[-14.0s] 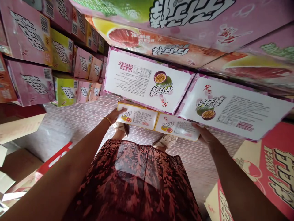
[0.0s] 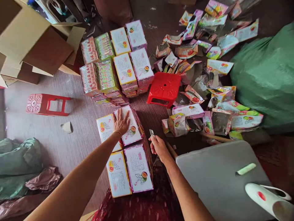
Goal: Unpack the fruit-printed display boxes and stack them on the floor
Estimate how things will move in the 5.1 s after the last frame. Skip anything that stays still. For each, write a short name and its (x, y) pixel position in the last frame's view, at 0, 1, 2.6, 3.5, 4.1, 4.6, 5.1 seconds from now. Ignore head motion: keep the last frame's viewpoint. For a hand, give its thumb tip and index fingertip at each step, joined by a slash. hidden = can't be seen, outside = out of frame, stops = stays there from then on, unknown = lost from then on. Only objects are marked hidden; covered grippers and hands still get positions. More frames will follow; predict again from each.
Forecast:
small utility knife: (152, 134) hidden hidden (152, 126) hidden hidden hidden
left hand: (129, 119)/(129, 111) (131, 120)/(131, 111) (132, 121)/(133, 111) stops
right hand: (151, 136)/(150, 141) (139, 120)/(139, 124) (152, 128)/(151, 132) (151, 125)/(152, 129) unknown

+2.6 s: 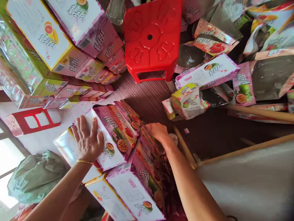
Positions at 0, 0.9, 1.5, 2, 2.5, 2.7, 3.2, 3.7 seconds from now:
small utility knife: hidden (148, 118) hidden hidden hidden (149, 116) (150, 169) (147, 162)
right hand: (145, 125)/(147, 129) (146, 118)/(149, 121) unknown

